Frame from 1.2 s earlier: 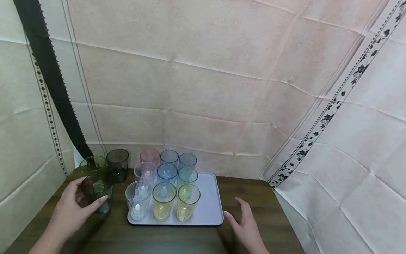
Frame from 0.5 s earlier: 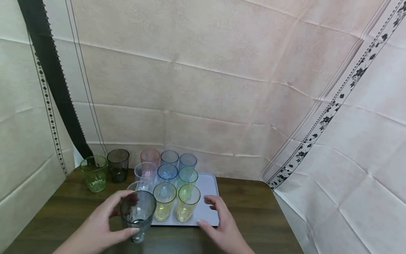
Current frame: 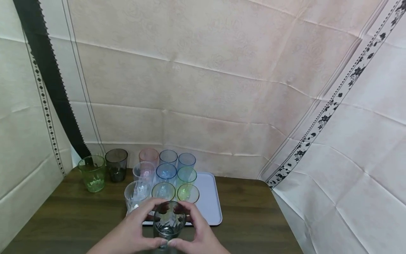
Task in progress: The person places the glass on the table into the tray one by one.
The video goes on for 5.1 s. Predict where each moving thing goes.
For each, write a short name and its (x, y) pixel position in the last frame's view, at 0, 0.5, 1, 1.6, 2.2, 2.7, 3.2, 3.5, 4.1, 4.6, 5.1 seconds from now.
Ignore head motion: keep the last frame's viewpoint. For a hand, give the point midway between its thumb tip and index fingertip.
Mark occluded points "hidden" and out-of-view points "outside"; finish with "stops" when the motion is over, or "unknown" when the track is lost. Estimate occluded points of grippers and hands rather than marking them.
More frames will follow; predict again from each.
smoky gray glass: (169, 223) (177, 224) (209, 219) (212, 191) (205, 171) stops
left hand: (168, 219) (169, 219) (125, 211) (114, 212) (109, 216) (108, 218) (108, 217) (110, 218) (102, 208) (81, 168) (83, 166)
right hand: (172, 220) (178, 219) (209, 214) (215, 184) (206, 165) (205, 164) (209, 168) (215, 189) (216, 221) (215, 224) (218, 226)

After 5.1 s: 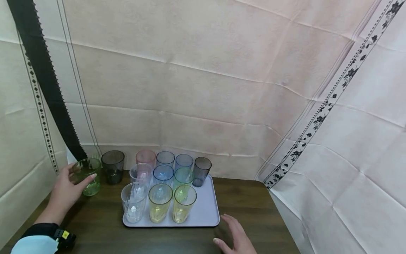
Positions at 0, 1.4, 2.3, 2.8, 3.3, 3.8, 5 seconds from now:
green glass: (88, 176) (170, 231) (198, 230) (210, 220) (207, 191) (203, 186) (202, 186)
left hand: (79, 168) (166, 224) (121, 217) (96, 210) (98, 213) (102, 214) unknown
right hand: (216, 227) (174, 225) (201, 222) (214, 213) (209, 183) (204, 180) (213, 205)

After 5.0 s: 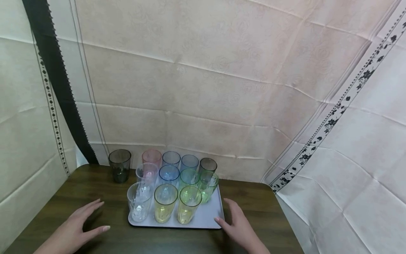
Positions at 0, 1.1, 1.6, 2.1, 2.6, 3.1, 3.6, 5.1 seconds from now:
smoky gray glass: (120, 165) (121, 165) (112, 171) (92, 203) (116, 216) (167, 230) (180, 236) (212, 209)
right hand: (218, 207) (220, 225) (221, 226) (222, 225) (218, 223) (190, 229) (184, 232) (215, 204)

